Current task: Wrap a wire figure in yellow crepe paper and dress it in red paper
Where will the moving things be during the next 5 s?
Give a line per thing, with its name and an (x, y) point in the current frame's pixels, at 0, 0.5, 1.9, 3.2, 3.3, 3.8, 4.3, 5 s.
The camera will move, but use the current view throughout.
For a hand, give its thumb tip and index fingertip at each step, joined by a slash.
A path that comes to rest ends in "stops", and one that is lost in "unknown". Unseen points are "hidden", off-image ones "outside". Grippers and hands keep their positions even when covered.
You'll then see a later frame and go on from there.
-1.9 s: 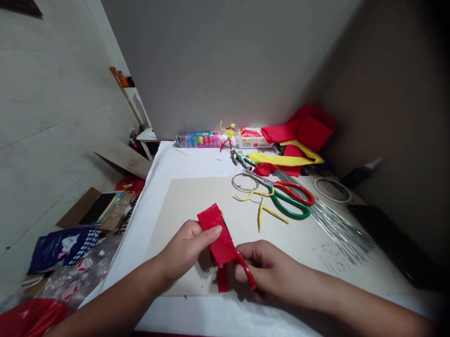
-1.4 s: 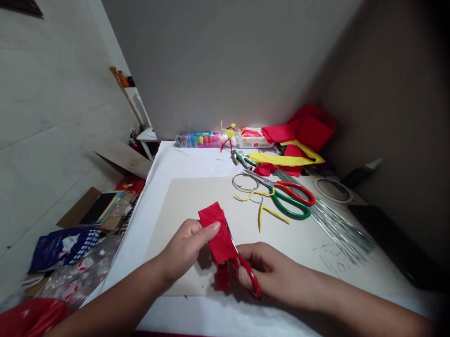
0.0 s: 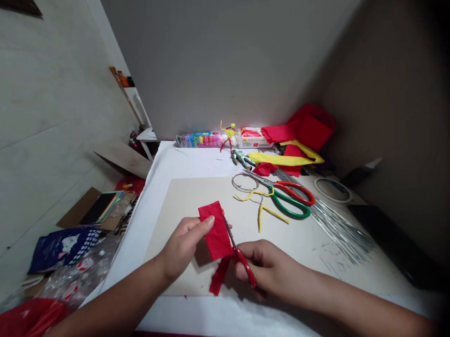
small red-handled scissors: (238, 254) (238, 253) (239, 251) (259, 231) (259, 228) (253, 224) (254, 222) (240, 246)
red crepe paper rectangle: (216, 230) (218, 235) (221, 238) (237, 251) (237, 249) (229, 239) (224, 230) (201, 209)
left hand: (213, 217)/(228, 229) (216, 219)/(227, 238) (219, 223)/(228, 246) (237, 254)/(219, 275) (238, 254)/(224, 274) (234, 247)/(239, 260) (232, 235)/(233, 253) (205, 210)/(209, 229)
right hand: (229, 268)/(246, 284) (228, 270)/(240, 281) (228, 267)/(239, 279) (242, 243)/(248, 220) (244, 237)/(250, 218) (240, 237)/(244, 220) (240, 234)/(244, 221) (230, 257)/(240, 268)

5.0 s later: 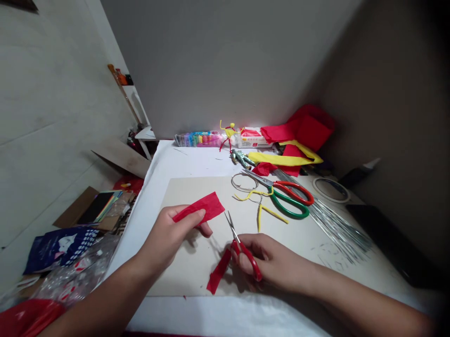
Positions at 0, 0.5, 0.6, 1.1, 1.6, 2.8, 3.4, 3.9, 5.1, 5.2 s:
red crepe paper rectangle: (201, 210) (209, 215) (209, 215) (209, 217) (209, 217) (210, 216) (208, 215) (212, 220) stops
left hand: (205, 210)/(208, 230) (211, 216)/(213, 237) (212, 217)/(213, 238) (212, 217)/(213, 239) (212, 217)/(213, 239) (214, 218)/(213, 239) (212, 216)/(210, 237) (217, 221)/(214, 242) stops
right hand: (230, 258)/(240, 269) (230, 269)/(242, 270) (230, 267)/(242, 269) (229, 260)/(245, 270) (230, 267)/(249, 272) (231, 265)/(249, 271) (237, 267)/(248, 277) (233, 270)/(247, 270) (232, 265)/(248, 269) (232, 265)/(249, 270)

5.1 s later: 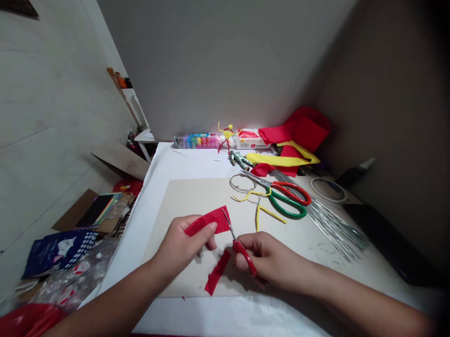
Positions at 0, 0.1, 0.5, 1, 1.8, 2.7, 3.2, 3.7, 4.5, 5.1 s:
small red-handled scissors: (238, 245) (238, 245) (238, 245) (238, 244) (236, 255) (228, 257) (224, 259) stops
red crepe paper rectangle: (210, 223) (210, 223) (210, 224) (212, 226) (202, 217) (228, 245) (233, 243) (279, 192) (251, 201) (257, 205)
yellow paper-wrapped wire figure: (258, 203) (258, 203) (258, 203) (258, 203) (258, 203) (258, 203) (258, 203) (258, 203) (258, 203) (262, 214)
left hand: (216, 223)/(213, 243) (215, 224)/(213, 244) (217, 226)/(214, 248) (219, 227)/(216, 248) (209, 216)/(207, 238) (233, 249)/(235, 275) (225, 235)/(229, 250) (221, 232)/(218, 250) (216, 236)/(217, 252) (214, 235)/(214, 251)
right hand: (230, 265)/(246, 269) (230, 265)/(247, 270) (229, 265)/(244, 268) (229, 259)/(244, 267) (242, 254)/(241, 263) (241, 234)/(244, 235) (241, 231)/(245, 232) (289, 187)/(291, 188) (260, 199)/(263, 199) (261, 199)/(267, 199)

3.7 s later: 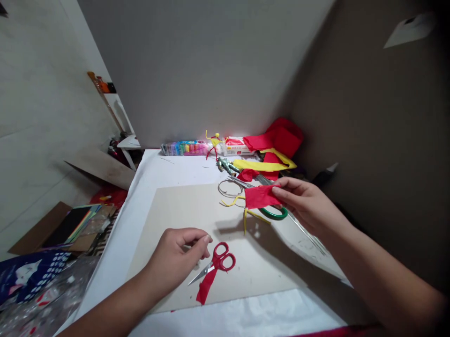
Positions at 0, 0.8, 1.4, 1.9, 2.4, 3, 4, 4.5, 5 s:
red crepe paper rectangle: (262, 196) (239, 206) (244, 209) (245, 211) (247, 212) (256, 241) (188, 221) (196, 226) (196, 232)
yellow paper-wrapped wire figure: (246, 208) (246, 208) (248, 216) (250, 225) (258, 225) (262, 254) (172, 220) (175, 222) (179, 230)
coil of silver wire: (230, 188) (230, 188) (230, 193) (230, 199) (225, 214) (227, 230) hidden hidden hidden
left hand: (210, 237)/(208, 256) (206, 242)/(207, 258) (204, 241)/(204, 257) (203, 241)/(205, 258) (202, 238)/(208, 237) (203, 243)/(211, 232) (195, 229)/(205, 232) (204, 234)/(210, 228) (209, 240)/(215, 239)
right hand: (270, 191)/(272, 191) (246, 202)/(249, 203) (248, 203)/(253, 203) (246, 207)/(250, 202) (253, 212)/(252, 207) (263, 231)/(259, 227) (203, 218)/(207, 217) (205, 219)/(217, 210) (203, 229)/(214, 186)

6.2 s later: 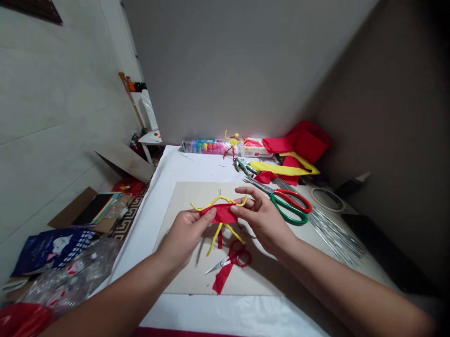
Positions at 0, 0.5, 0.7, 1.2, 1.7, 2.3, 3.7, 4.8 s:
left hand: (218, 209)/(227, 208) (219, 212)/(226, 208) (218, 211)/(226, 207) (219, 212)/(225, 204) (218, 211)/(223, 206) (216, 209)/(220, 203) (216, 210)/(217, 201) (213, 207)/(215, 199)
right hand: (234, 208)/(238, 192) (229, 210)/(233, 209) (229, 211)/(233, 210) (230, 208)/(236, 209) (229, 212)/(232, 207) (229, 210)/(232, 208) (228, 211)/(225, 210) (226, 212)/(226, 211)

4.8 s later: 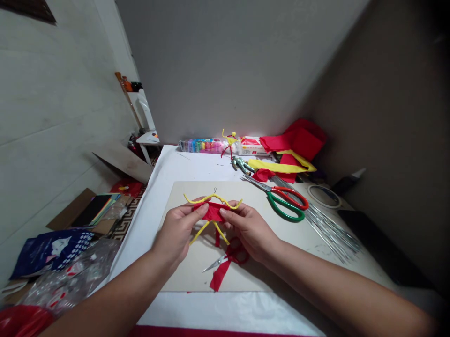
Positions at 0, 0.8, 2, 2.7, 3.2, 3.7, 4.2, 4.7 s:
left hand: (210, 205)/(212, 198) (213, 208)/(215, 198) (216, 212)/(219, 202) (209, 206)/(212, 200) (217, 211)/(219, 201) (215, 212)/(217, 201) (216, 213)/(217, 201) (215, 213)/(218, 208)
right hand: (223, 210)/(222, 209) (225, 206)/(223, 208) (222, 217)/(227, 209) (222, 216)/(222, 208) (221, 214)/(219, 208) (224, 215)/(223, 208) (238, 220)/(228, 203) (233, 201)/(226, 203)

